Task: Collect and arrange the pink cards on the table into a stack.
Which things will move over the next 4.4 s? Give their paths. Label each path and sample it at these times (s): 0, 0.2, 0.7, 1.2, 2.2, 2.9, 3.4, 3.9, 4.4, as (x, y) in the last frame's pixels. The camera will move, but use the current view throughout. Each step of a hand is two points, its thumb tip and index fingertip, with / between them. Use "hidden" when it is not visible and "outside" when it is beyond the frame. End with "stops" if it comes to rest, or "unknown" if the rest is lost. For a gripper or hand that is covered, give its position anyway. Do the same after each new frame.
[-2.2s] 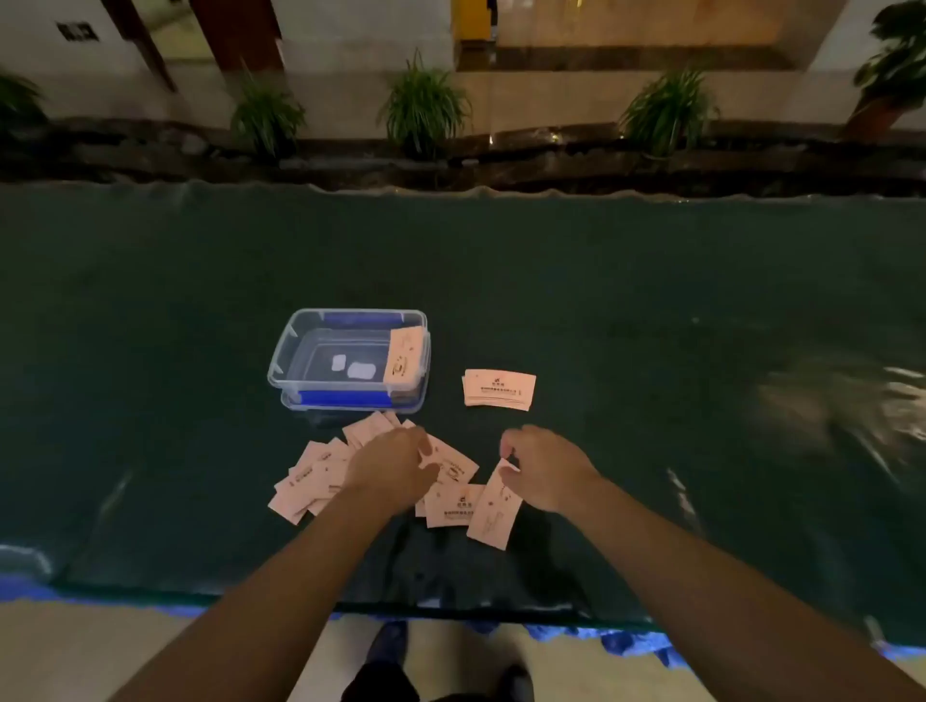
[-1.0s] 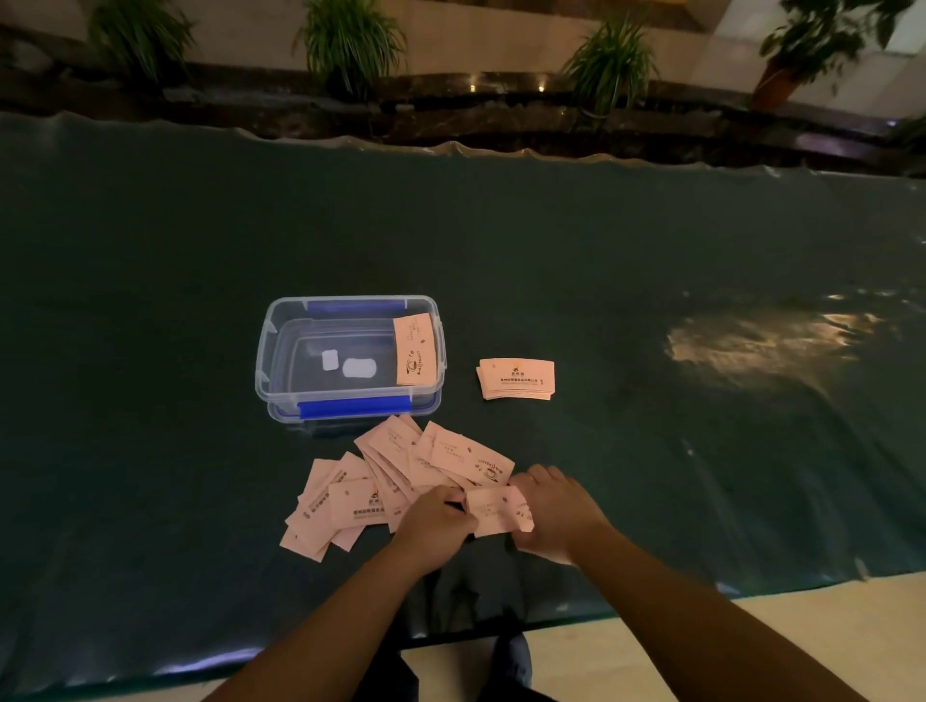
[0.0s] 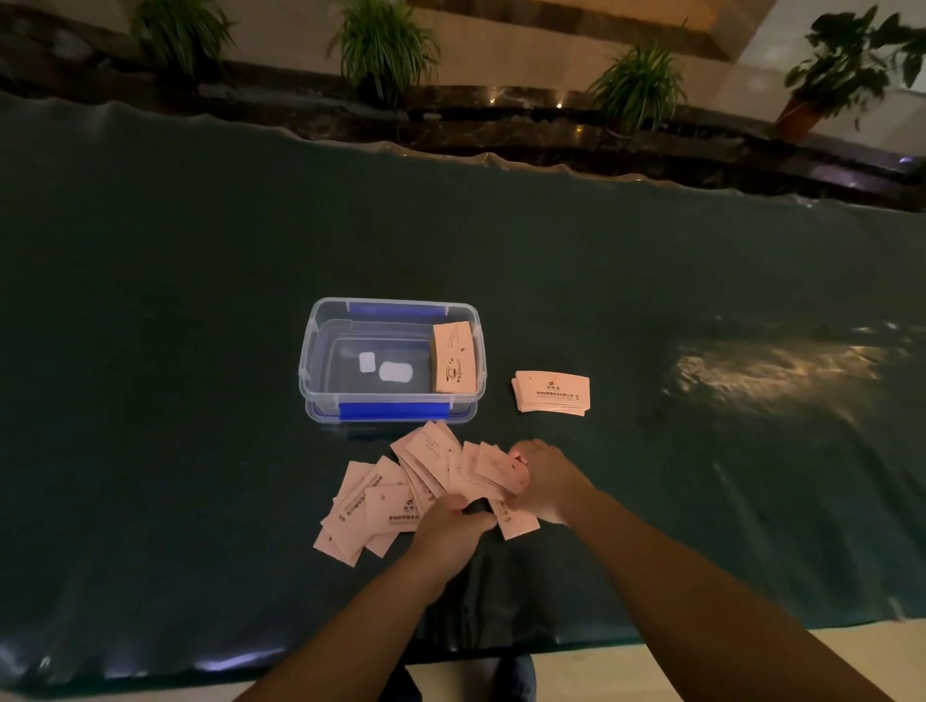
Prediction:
bunch of pink cards: (495, 478) (501, 480) (535, 497) (539, 496) (491, 472) (473, 476) (495, 492) (503, 500) (449, 505)
left hand: (492, 516)/(480, 505) (515, 512)/(504, 498) (524, 526)/(492, 493) (546, 538)/(539, 500) (451, 513)/(414, 471) (473, 523)/(435, 462) (501, 519)/(461, 480) (520, 535)/(490, 497) (449, 539)/(424, 522)
right hand: (505, 504)/(508, 451) (513, 521)/(512, 465) (521, 509)/(547, 482) (540, 509)/(549, 492) (484, 457)/(486, 442) (467, 465)/(470, 460) (500, 476)/(500, 482) (493, 497)/(501, 487) (440, 511)/(443, 484)

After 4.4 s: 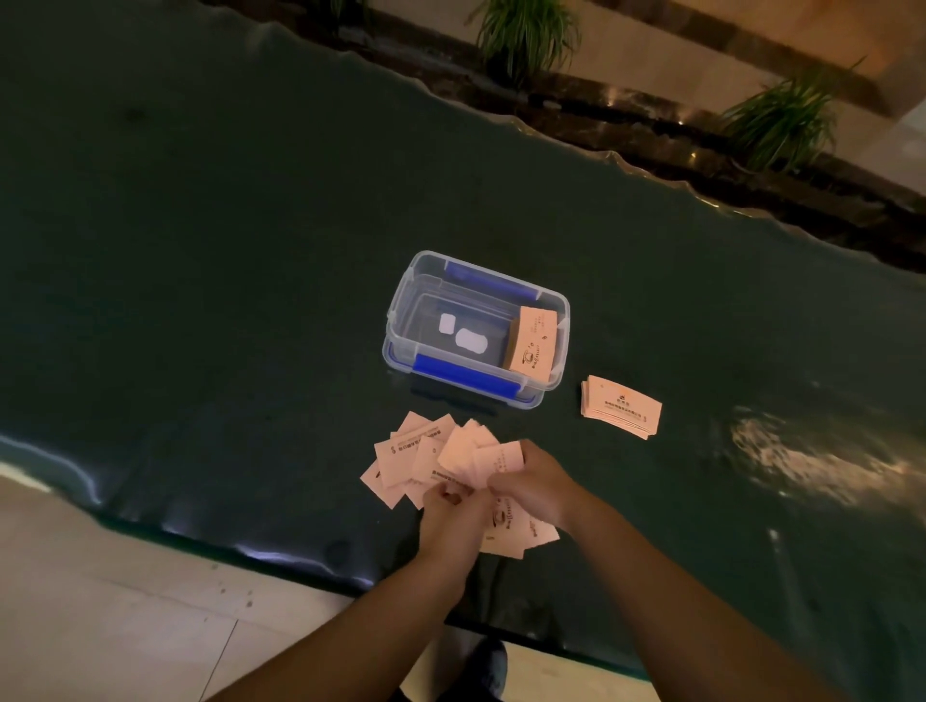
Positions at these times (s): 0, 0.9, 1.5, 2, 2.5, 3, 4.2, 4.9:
bunch of pink cards: (495, 481) (503, 503) (507, 503) (510, 510) (530, 510) (533, 491) (517, 475) (455, 478)
left hand: (490, 512)/(466, 489) (479, 481)/(477, 458) (451, 496)/(441, 443) (487, 495)/(483, 471) (480, 499)/(479, 458) (450, 514)/(467, 457) (409, 480)/(420, 426) (395, 465)/(377, 434)
right hand: (485, 483)/(492, 459) (501, 492)/(502, 462) (520, 501)/(508, 480) (522, 502)/(511, 481) (540, 508)/(530, 489) (537, 483)/(533, 462) (516, 471)/(516, 446) (458, 475)/(457, 456)

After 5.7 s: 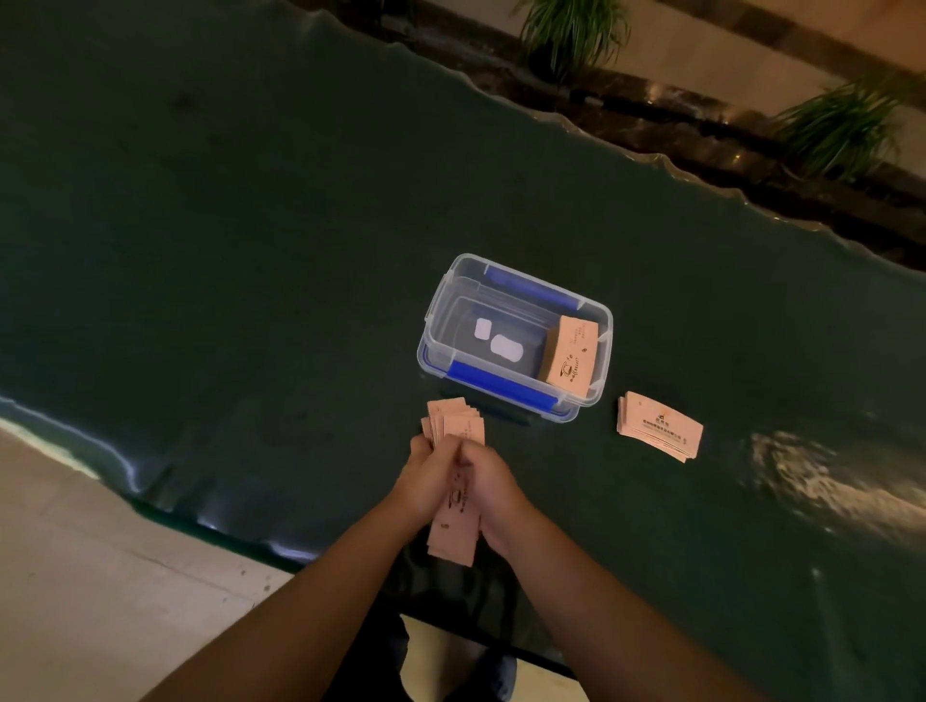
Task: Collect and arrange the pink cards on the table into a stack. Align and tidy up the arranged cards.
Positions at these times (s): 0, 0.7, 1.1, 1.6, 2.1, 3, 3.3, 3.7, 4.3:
bunch of pink cards: (456, 481) (507, 368) (617, 396) (720, 452) (670, 437) (688, 453) (681, 466) (695, 443) (669, 456)
left hand: (457, 435)/(446, 442) (493, 349)/(494, 335) (623, 393)/(598, 354) (709, 474)/(673, 421) (663, 446)/(633, 414) (689, 452)/(668, 401) (699, 456)/(679, 435) (695, 499)/(688, 420) (685, 514)/(659, 405)
right hand: (454, 454)/(445, 450) (570, 362)/(550, 351) (647, 417)/(677, 403) (744, 478)/(763, 428) (684, 444)/(700, 424) (705, 476)/(700, 434) (692, 487)/(676, 455) (676, 501)/(687, 430) (657, 505)/(678, 423)

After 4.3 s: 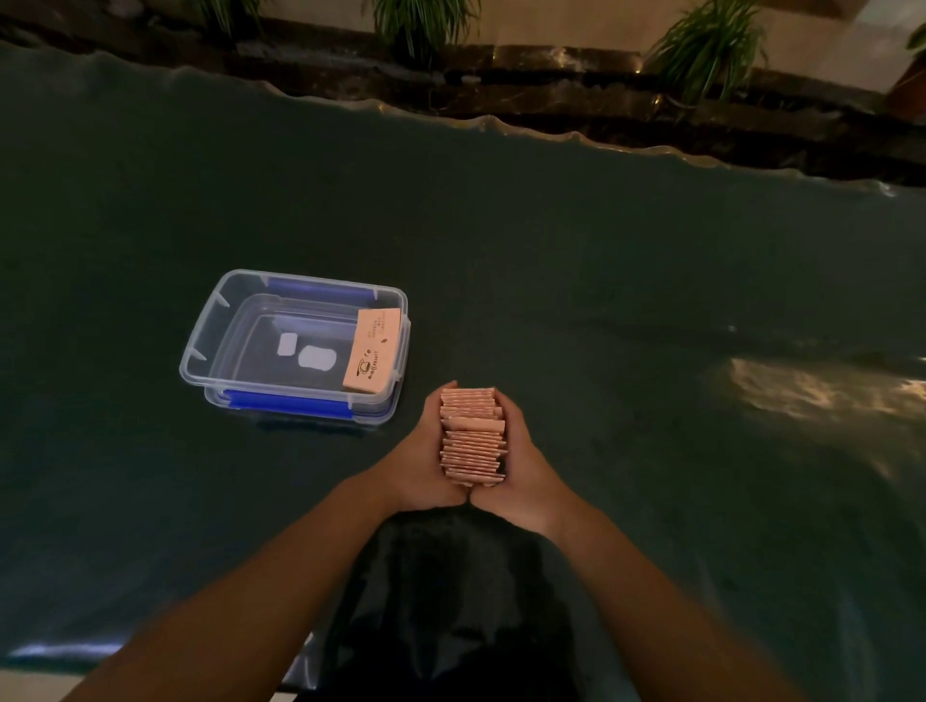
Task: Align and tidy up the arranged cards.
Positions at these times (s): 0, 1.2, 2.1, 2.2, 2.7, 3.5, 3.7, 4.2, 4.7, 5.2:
bunch of pink cards: (473, 436) (476, 436) (478, 423) (484, 424) (495, 441) (489, 453) (491, 445) (499, 434) (505, 433) (503, 410)
left hand: (491, 495)/(464, 382) (496, 497)/(462, 367) (491, 481)/(486, 418) (492, 472)/(486, 413) (479, 487)/(463, 401) (476, 492)/(450, 404) (482, 479)/(457, 407) (484, 472)/(463, 393) (492, 470)/(468, 391) (480, 452)/(473, 381)
right hand: (454, 494)/(486, 396) (456, 489)/(494, 392) (476, 491)/(485, 436) (482, 491)/(486, 437) (507, 490)/(522, 418) (498, 490)/(534, 414) (496, 480)/(534, 420) (507, 474)/(543, 411) (513, 471)/(543, 413) (501, 473)/(527, 405)

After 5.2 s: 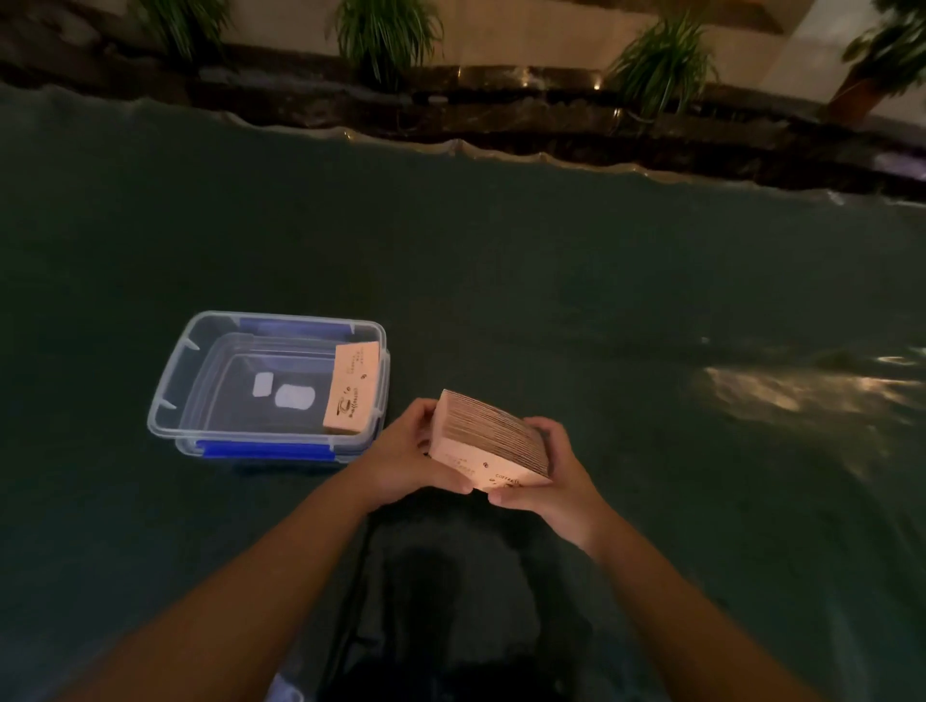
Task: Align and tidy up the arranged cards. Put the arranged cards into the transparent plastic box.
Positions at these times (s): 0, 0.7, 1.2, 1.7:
bunch of pink cards: (489, 441) (365, 347) (255, 356) (276, 383)
left hand: (468, 489)/(457, 414) (356, 364)/(347, 322) (254, 348)/(264, 337) (272, 364)/(280, 368)
right hand: (491, 507)/(513, 434) (344, 380)/(385, 368) (247, 344)/(267, 330) (280, 371)/(289, 377)

